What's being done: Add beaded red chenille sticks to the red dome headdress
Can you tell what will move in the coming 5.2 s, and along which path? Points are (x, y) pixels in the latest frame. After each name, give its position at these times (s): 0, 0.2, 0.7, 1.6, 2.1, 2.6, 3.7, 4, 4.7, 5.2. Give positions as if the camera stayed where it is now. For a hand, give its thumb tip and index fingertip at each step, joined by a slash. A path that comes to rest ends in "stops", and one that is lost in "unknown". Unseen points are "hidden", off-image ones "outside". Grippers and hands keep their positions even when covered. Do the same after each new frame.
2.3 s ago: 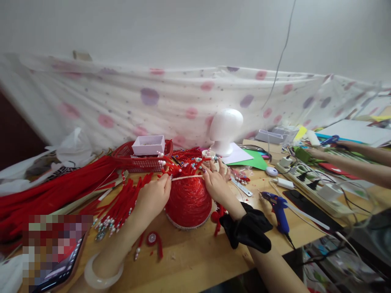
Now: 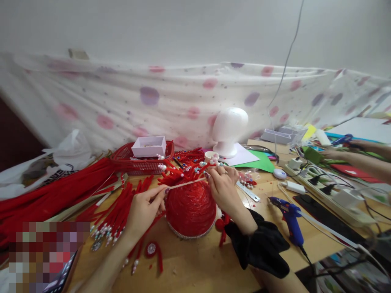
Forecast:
thin wooden stick: (186, 183) (189, 184) (190, 183) (192, 179) (227, 202) (262, 199) (247, 206) stops
bunch of beaded red chenille sticks: hidden hidden hidden hidden hidden hidden (133, 224) (132, 232) (189, 265) (191, 257)
left hand: (166, 190)/(169, 187) (168, 194)/(172, 193) (167, 188)/(173, 188) (169, 180)/(174, 179) (170, 219)/(180, 205) (196, 259)/(173, 273) (122, 241)/(126, 244) (127, 245)/(131, 248) (175, 263)/(177, 269) (204, 250)/(213, 259)
right hand: (210, 174)/(205, 178) (212, 172)/(207, 177) (214, 175)/(210, 180) (214, 180)/(211, 187) (252, 203)/(248, 217) (255, 216)/(256, 210) (234, 240)/(241, 263) unknown

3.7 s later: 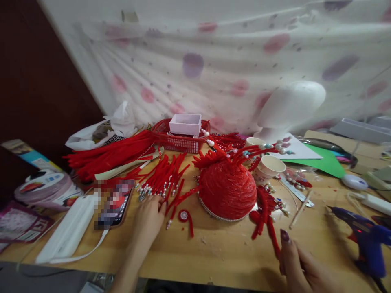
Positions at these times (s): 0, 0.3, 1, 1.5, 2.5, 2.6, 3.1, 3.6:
bunch of beaded red chenille sticks: (169, 192) (171, 198) (227, 246) (229, 239) (204, 237) (205, 245) (203, 223) (203, 256)
left hand: (160, 202)/(163, 206) (169, 208)/(170, 211) (214, 239)/(215, 245) (248, 239)/(251, 249) (238, 234)/(241, 252) (237, 235)/(238, 251) (238, 223)/(232, 246) (239, 242)/(240, 262)

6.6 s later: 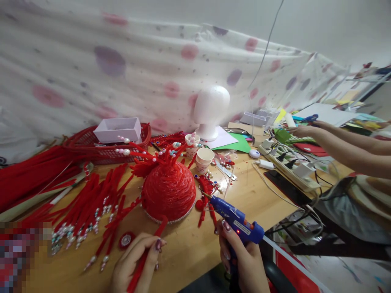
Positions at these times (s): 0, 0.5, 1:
blue hot glue gun: (235, 223) (247, 231) (234, 263)
right hand: (220, 225)/(218, 234) (234, 225)/(226, 238) (236, 262)/(215, 265)

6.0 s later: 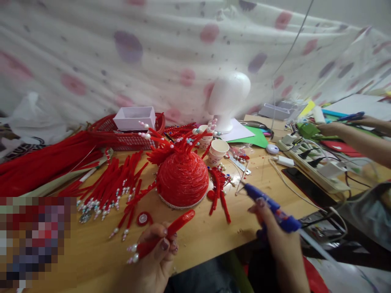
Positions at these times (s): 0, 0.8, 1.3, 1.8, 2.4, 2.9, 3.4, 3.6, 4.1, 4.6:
thin wooden stick: (242, 177) (242, 177) (242, 177) (242, 177) (242, 177) (245, 176) (231, 183) (235, 181) (213, 152) (214, 154)
bunch of beaded red chenille sticks: (162, 235) (122, 184) (146, 143) (154, 138) (160, 135) (161, 137) (165, 137) stops
blue hot glue gun: (270, 210) (276, 185) stops
left hand: (170, 239)/(161, 235) (139, 178)/(130, 176) (166, 149)/(165, 147) (170, 146)/(168, 143) (174, 148)/(172, 146) (171, 148)/(174, 148) (169, 147)/(171, 150) stops

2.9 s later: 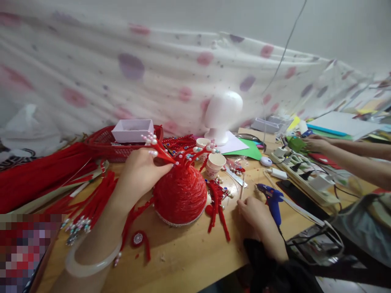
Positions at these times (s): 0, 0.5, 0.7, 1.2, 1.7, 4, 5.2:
thin wooden stick: (242, 189) (229, 198) (233, 197) (211, 167) (211, 168) hidden hidden
bunch of beaded red chenille sticks: (161, 151) (165, 152) (165, 152) (165, 151) (165, 149) hidden (170, 156)
red dome headdress: (180, 194) (180, 194) (180, 194) (180, 194) (180, 194) (187, 191) (189, 188)
left hand: (170, 162)/(173, 162) (169, 162)/(170, 164) (168, 162)/(170, 164) (168, 161)/(168, 165) (168, 162)/(169, 165) (176, 159)/(180, 163) (177, 159)/(181, 163)
right hand: (239, 201)/(243, 210) (267, 229)/(266, 221) (267, 197)/(267, 198) (230, 155)/(232, 160) (228, 161)/(233, 167) (130, 152)/(150, 159) (145, 145)/(163, 157)

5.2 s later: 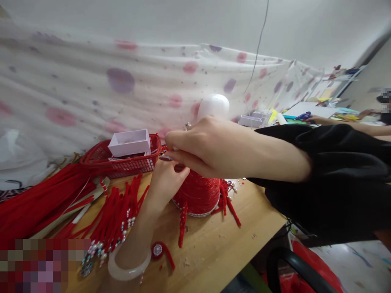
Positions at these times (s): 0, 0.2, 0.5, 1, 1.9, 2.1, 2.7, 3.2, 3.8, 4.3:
thin wooden stick: hidden hidden hidden (197, 152) (198, 150) (198, 152) (203, 147) (279, 154) (219, 164) (253, 187)
bunch of beaded red chenille sticks: (177, 162) (179, 161) (179, 160) (180, 159) (180, 160) (180, 160) (180, 161) (179, 159) (173, 156) (166, 156)
red dome headdress: (197, 190) (198, 189) (199, 188) (199, 186) (199, 185) (199, 185) (199, 185) (199, 183) (197, 191) (189, 198)
left hand: (185, 164)/(189, 167) (186, 165)/(190, 169) (188, 166)/(191, 170) (189, 165)/(192, 166) (189, 165)/(193, 166) (189, 165)/(193, 165) (188, 165)/(193, 165) (188, 166)/(191, 169) (186, 165)/(187, 166) (178, 169)/(181, 166)
right hand: (167, 155)/(183, 163) (168, 151)/(184, 159) (174, 148)/(190, 157) (181, 138)/(202, 149) (187, 134)/(204, 145) (187, 137)/(203, 147) (193, 131)/(207, 143) (286, 163)/(276, 163) (221, 178)/(213, 173) (303, 182)/(272, 189)

